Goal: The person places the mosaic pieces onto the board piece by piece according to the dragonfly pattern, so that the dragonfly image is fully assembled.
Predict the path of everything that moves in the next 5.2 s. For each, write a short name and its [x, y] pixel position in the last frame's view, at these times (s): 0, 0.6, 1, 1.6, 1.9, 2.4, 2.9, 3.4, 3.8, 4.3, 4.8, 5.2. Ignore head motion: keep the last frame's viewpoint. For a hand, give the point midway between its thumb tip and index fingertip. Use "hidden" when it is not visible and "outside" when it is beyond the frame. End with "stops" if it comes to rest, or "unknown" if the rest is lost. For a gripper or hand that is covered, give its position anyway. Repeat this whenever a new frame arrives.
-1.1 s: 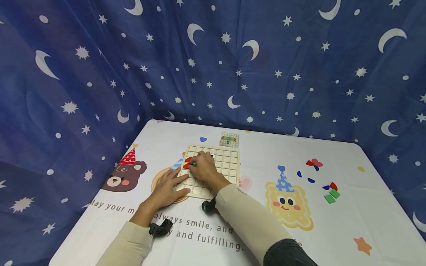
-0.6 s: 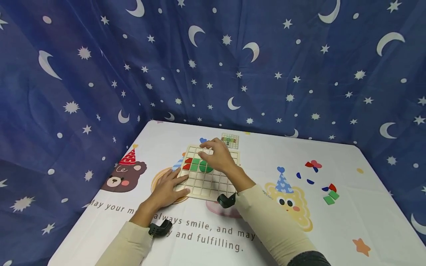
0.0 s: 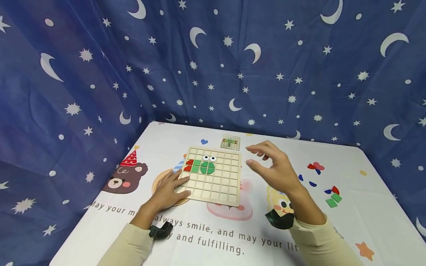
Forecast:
green square mosaic tile: [331, 202] [331, 202] [331, 202] [331, 202] [330, 201] [331, 198] [318, 175] [283, 159] [254, 156] [228, 159] [219, 166] [219, 170]
right hand: [246, 156] [314, 169] [336, 175] [333, 194] [330, 201] [330, 198] [318, 175] [283, 161] [253, 157] [226, 160] [217, 166] [216, 170]

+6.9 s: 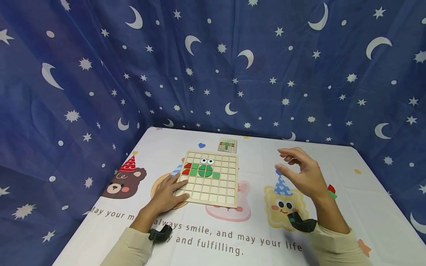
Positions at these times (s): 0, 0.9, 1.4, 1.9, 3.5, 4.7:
green square mosaic tile: [333, 195] [333, 195] [330, 194] [332, 194] [277, 156] [221, 157]
right hand: [277, 160] [338, 175] [333, 189] [334, 195] [277, 157] [220, 158]

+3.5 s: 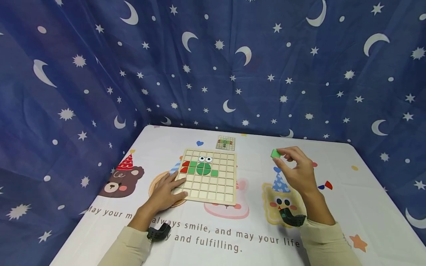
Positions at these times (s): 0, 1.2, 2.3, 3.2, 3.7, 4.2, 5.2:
green square mosaic tile: [276, 154] [219, 155] [216, 166] stops
right hand: [276, 155] [218, 156] [213, 165] [235, 149] [266, 150] [300, 146] [304, 162]

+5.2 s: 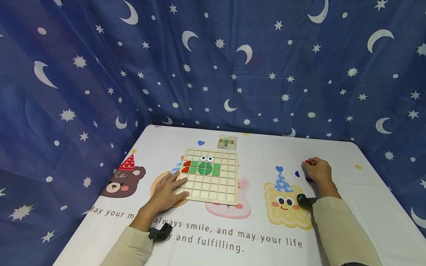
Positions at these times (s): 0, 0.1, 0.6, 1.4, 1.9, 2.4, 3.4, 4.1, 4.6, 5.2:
red quarter-circle mosaic tile: [307, 162] [307, 161] [306, 162] [304, 159] [294, 149] [261, 149] [227, 159] [225, 164] stops
right hand: [306, 162] [306, 162] [304, 163] [303, 159] [291, 147] [257, 148] [224, 159] [220, 165] [221, 163] [240, 153]

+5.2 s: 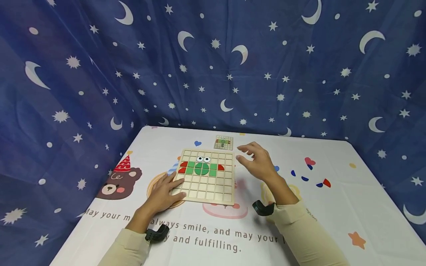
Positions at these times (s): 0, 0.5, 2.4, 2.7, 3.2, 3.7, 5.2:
red quarter-circle mosaic tile: [327, 183] [327, 183] hidden [326, 179] [329, 175] [305, 161] [226, 165]
right hand: [237, 153] [274, 155] unknown

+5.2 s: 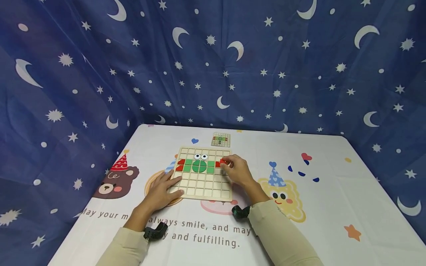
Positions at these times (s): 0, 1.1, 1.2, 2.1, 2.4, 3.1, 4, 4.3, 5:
red quarter-circle mosaic tile: [223, 162] [217, 169] stops
blue semicircle mosaic tile: [290, 168] [290, 168] [290, 168] [290, 168] [290, 168] [290, 168] [282, 154] [264, 152] [226, 158]
right hand: [221, 162] [216, 170] [218, 167] [270, 152] [288, 152] [290, 168] [281, 156] [265, 154] [225, 159]

